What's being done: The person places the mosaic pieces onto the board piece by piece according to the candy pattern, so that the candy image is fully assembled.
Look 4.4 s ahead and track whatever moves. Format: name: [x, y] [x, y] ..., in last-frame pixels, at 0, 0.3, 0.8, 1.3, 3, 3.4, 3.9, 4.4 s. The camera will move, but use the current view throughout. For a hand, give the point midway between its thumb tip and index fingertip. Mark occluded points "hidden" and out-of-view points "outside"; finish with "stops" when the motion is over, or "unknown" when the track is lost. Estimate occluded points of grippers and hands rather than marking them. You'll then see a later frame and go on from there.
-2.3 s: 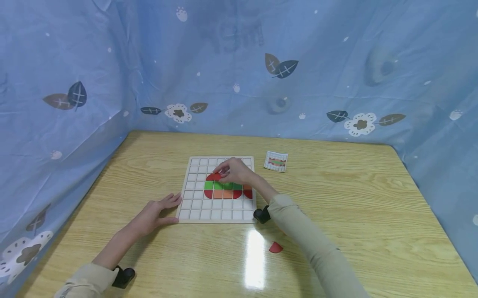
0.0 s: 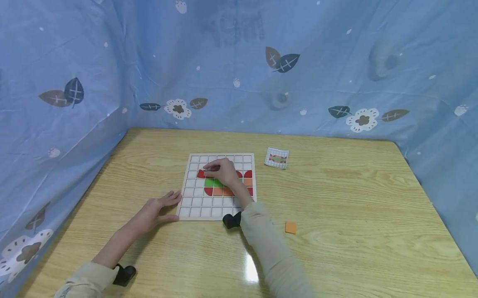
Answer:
orange square mosaic piece: [291, 228] [291, 228] [291, 228] [291, 228] [291, 228] [291, 227] [284, 225] [268, 214]
right hand: [203, 172] [201, 174] [201, 174] [227, 159] [295, 228] [295, 232] [288, 229] [272, 218]

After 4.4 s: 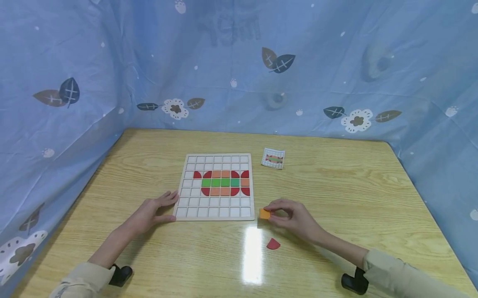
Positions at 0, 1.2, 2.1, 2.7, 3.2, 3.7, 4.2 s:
orange square mosaic piece: [264, 214] [211, 184] [199, 183] stops
right hand: [268, 217] [213, 186] [200, 183] [198, 182] [198, 182] [205, 178] [243, 197]

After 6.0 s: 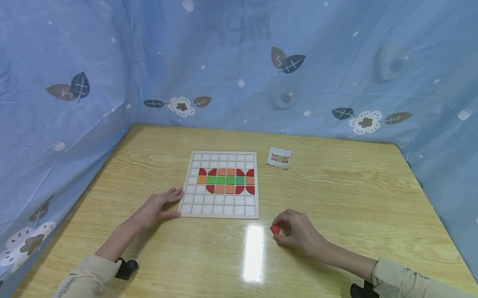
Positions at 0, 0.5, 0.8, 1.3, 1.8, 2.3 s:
red quarter-circle mosaic piece: [276, 229] [268, 207] [263, 194] [236, 184] [213, 184] [202, 188]
right hand: [275, 234] [268, 211] [261, 198] [234, 187] [209, 187] [197, 189]

